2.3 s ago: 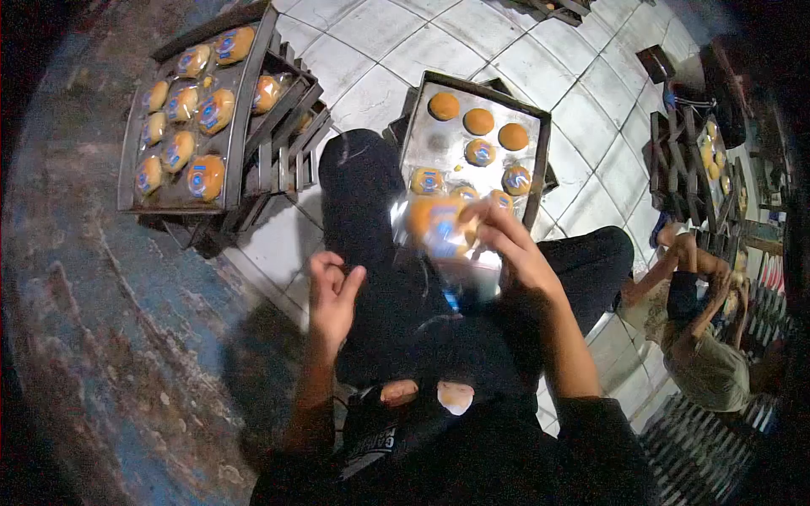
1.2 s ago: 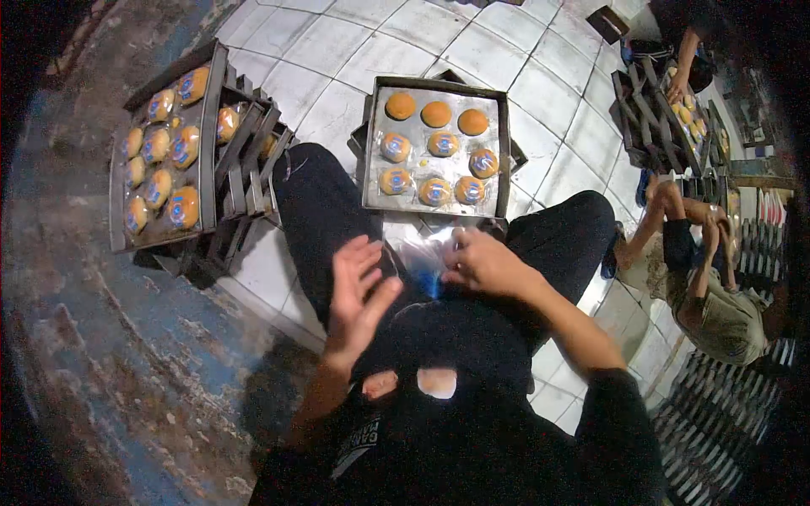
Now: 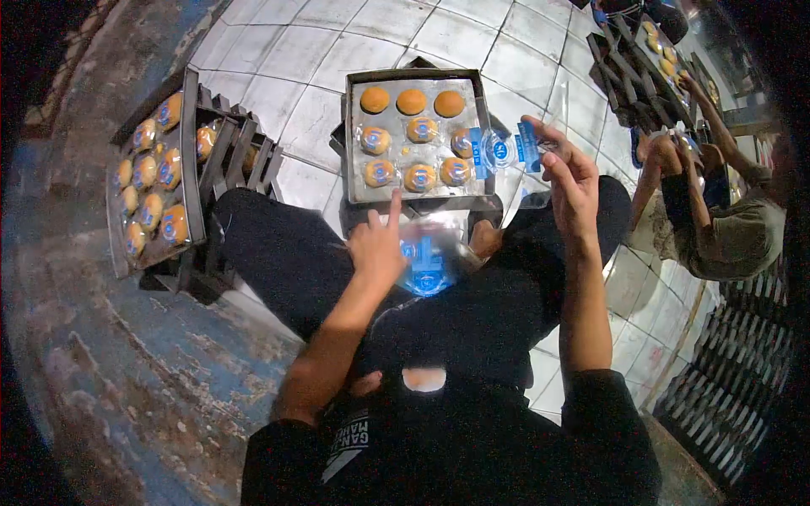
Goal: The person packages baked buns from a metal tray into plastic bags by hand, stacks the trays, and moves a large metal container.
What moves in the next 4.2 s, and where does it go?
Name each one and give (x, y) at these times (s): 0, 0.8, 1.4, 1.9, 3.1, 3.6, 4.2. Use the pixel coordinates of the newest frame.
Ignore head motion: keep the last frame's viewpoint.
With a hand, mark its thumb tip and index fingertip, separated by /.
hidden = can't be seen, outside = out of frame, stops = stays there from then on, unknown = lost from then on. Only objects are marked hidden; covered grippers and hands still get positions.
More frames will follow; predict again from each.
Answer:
round golden bun: (449, 104) (449, 104) (427, 98) (380, 101) (336, 166) (291, 191) (344, 212)
clear plastic bag with blue label: (506, 154) (357, 173) (330, 192) (334, 180) (357, 170) (309, 184) (353, 206)
left hand: (405, 260)/(393, 195) (330, 151)/(334, 156) (314, 130)/(308, 132) (297, 171)/(301, 173) (237, 176)/(274, 131) (193, 222)/(222, 174) (276, 225)/(268, 214)
right hand: (546, 154)/(554, 176) (460, 63)/(467, 66) (427, 89)/(439, 84) (382, 89)/(387, 47) (327, 296)/(317, 268) (314, 250)/(284, 217) (311, 200)/(311, 190)

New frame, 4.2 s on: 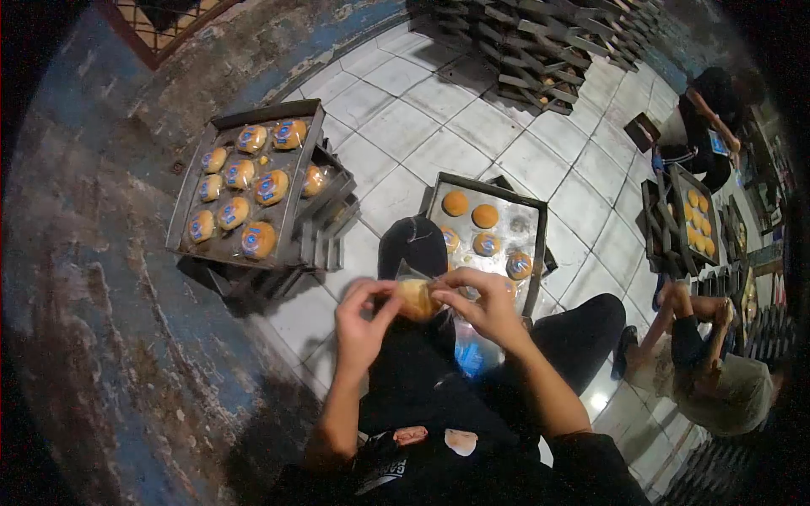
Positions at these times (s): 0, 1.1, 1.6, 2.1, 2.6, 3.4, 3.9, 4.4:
round golden bun: (416, 299) (426, 342) (513, 232) stops
round golden bun: (485, 215) (485, 215) (485, 215) (485, 215) (485, 215) (485, 215) (490, 188) (479, 313)
clear plastic bag with blue label: (416, 293) (425, 348) (513, 232) stops
clear plastic bag with blue label: hidden hidden hidden (470, 321) (496, 294) (433, 239) (416, 223) (465, 351)
left hand: (394, 298)/(391, 286) (397, 322)/(381, 309) (390, 313)/(372, 304) (403, 317)/(385, 299) (474, 304)/(477, 308) (412, 248)/(407, 247) (409, 232)/(408, 237) (450, 347)/(458, 304)
right hand: (441, 293)/(441, 285) (471, 322)/(449, 318) (511, 253)/(529, 242) (487, 330)/(482, 299) (523, 289)/(519, 256) (484, 211)/(497, 218) (506, 182)/(489, 175) (493, 332)/(487, 276)

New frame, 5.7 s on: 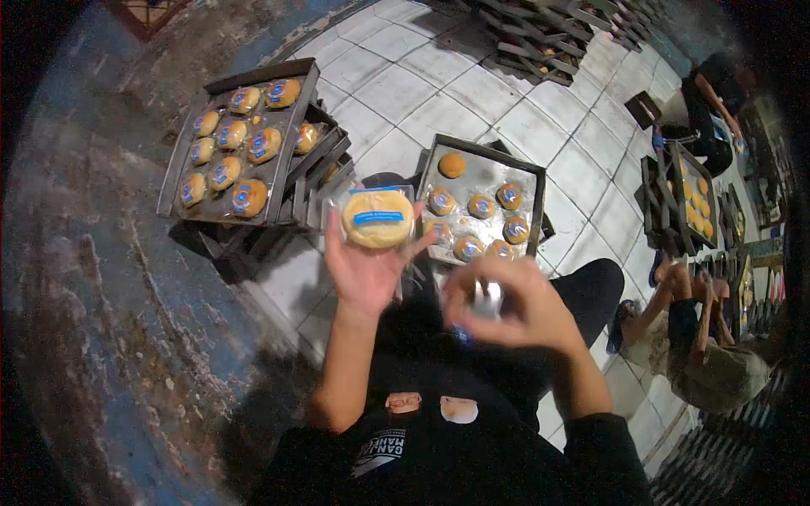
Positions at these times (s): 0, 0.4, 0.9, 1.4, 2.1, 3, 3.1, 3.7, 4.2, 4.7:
round golden bun: (378, 218) (396, 257) (418, 305) (411, 283) (411, 344) (483, 179) stops
clear plastic bag with blue label: (378, 221) (397, 259) (417, 303) (411, 286) (410, 350) (483, 179) stops
clear plastic bag with blue label: hidden hidden hidden hidden hidden hidden hidden (466, 299) (469, 251) (404, 210)
left hand: (328, 211)/(370, 184) (367, 260)/(353, 236) (371, 259)/(366, 266) (385, 290)/(378, 298) (385, 268)/(373, 269) (361, 266)/(355, 272) (366, 266)/(360, 268) (433, 292)/(420, 271) (441, 259)/(449, 265) (385, 219)/(382, 219)
right hand: (454, 323)/(451, 297) (429, 246)/(429, 235) (450, 246)/(449, 242) (442, 273)/(447, 272) (427, 322)/(415, 286) (488, 248)/(491, 237) (490, 283)/(491, 281) (474, 317)/(482, 314) (524, 228)/(541, 223) (455, 153)/(459, 157)

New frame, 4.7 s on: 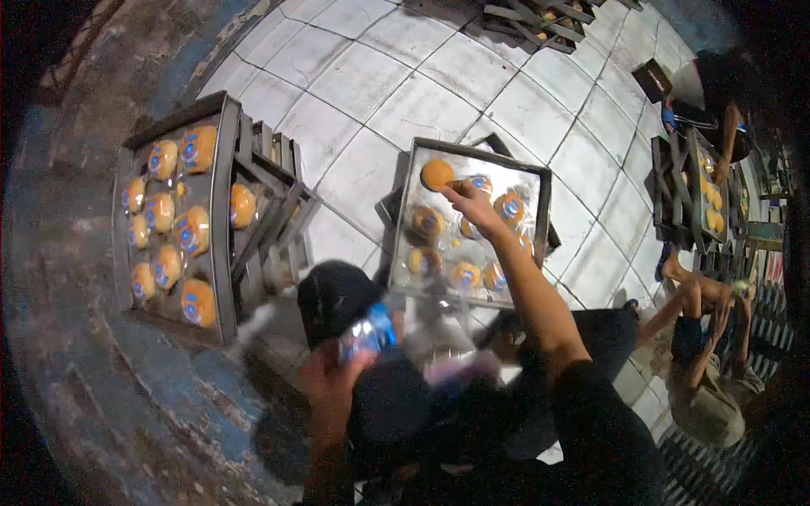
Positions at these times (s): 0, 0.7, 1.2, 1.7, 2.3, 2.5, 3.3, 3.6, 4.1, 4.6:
round golden bun: (437, 175) (446, 221) (478, 477) outside (404, 454) (371, 445) (395, 459) (404, 467) (405, 420) (461, 358)
clear plastic bag with blue label: (380, 329) (363, 305) (451, 472) outside (405, 493) (372, 451) (394, 464) (404, 473) (405, 423) (460, 363)
left hand: (358, 351)/(354, 343) (354, 332)/(352, 328) (421, 468)/(419, 408) outside/(470, 452) (351, 452)/(385, 407) (317, 445)/(351, 401) (368, 435)/(361, 429) (354, 443)/(344, 445) (376, 426)/(371, 429) (368, 402)/(350, 396)
right hand: (442, 189)/(448, 186) (470, 205)/(450, 192) (490, 484)/(494, 424) outside/(470, 503) outside outside (420, 451)/(421, 436) (445, 427)/(445, 416) (440, 418)/(437, 398) (478, 358)/(494, 325)

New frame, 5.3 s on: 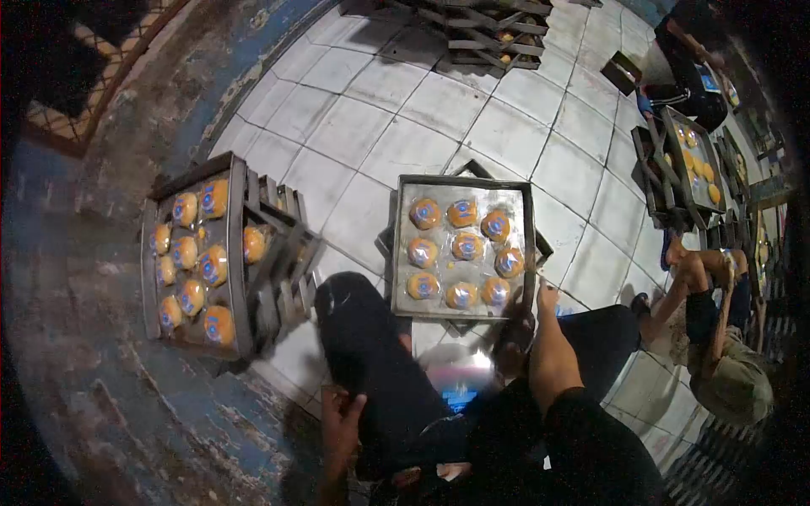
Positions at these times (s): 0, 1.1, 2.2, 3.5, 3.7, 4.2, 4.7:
clear plastic bag with blue label: hidden hidden hidden (452, 388) (452, 388) (455, 415) (413, 337)
square metal baking tray: (463, 249) (453, 153) (175, 288) (184, 280) stops
left hand: (363, 397)/(347, 395) (355, 404)/(339, 404) (349, 400)/(334, 396) (399, 417)/(389, 405) (413, 420)/(403, 404) (429, 426)/(406, 381) (388, 357)/(401, 354)
right hand: (536, 278)/(539, 286) (548, 235)/(547, 231) (206, 222)/(215, 229) (467, 401)/(474, 398) (473, 394)/(481, 393) (484, 420)/(502, 422) (478, 321)/(505, 305)

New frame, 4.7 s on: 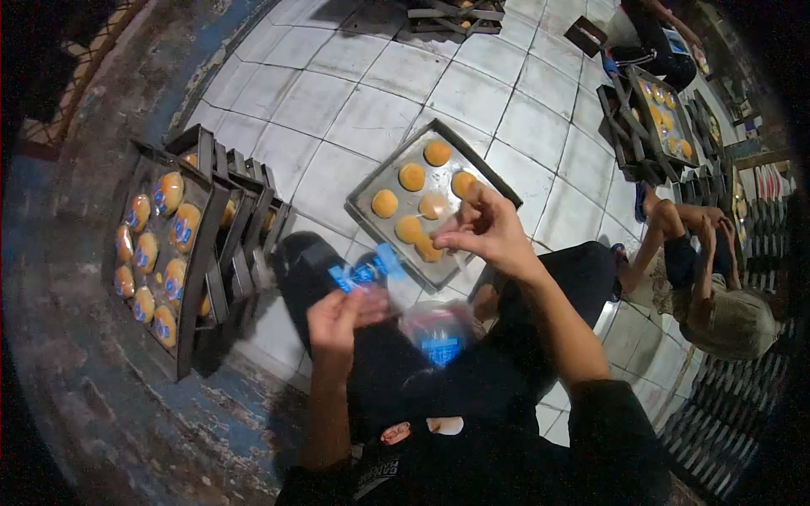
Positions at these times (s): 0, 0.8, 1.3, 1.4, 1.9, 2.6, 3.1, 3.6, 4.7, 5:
round golden bun: (429, 248) (427, 242) (458, 206) (448, 200) (442, 297) (424, 369) (422, 396) (375, 300) (335, 343) (341, 341)
clear plastic bag with blue label: (380, 268) (331, 252) (327, 250) (329, 264) (363, 309) (425, 411) (428, 414) (372, 313) (328, 346) (334, 346)
left hand: (357, 289)/(371, 288) (324, 269)/(317, 264) (318, 271)/(322, 266) (321, 290)/(326, 283) (363, 330)/(368, 321) (391, 407)/(397, 352) (425, 429)/(436, 375) (327, 303)/(382, 279) (309, 358)/(299, 338) (312, 352)/(306, 342)
right hand: (441, 237)/(467, 220) (421, 236)/(438, 236) (470, 199)/(467, 198) (462, 192)/(457, 186) (450, 328)/(448, 245) (443, 406)/(434, 324) (461, 446)/(429, 413) (403, 385)/(386, 369) (349, 343)/(348, 328) (352, 343)/(347, 325)

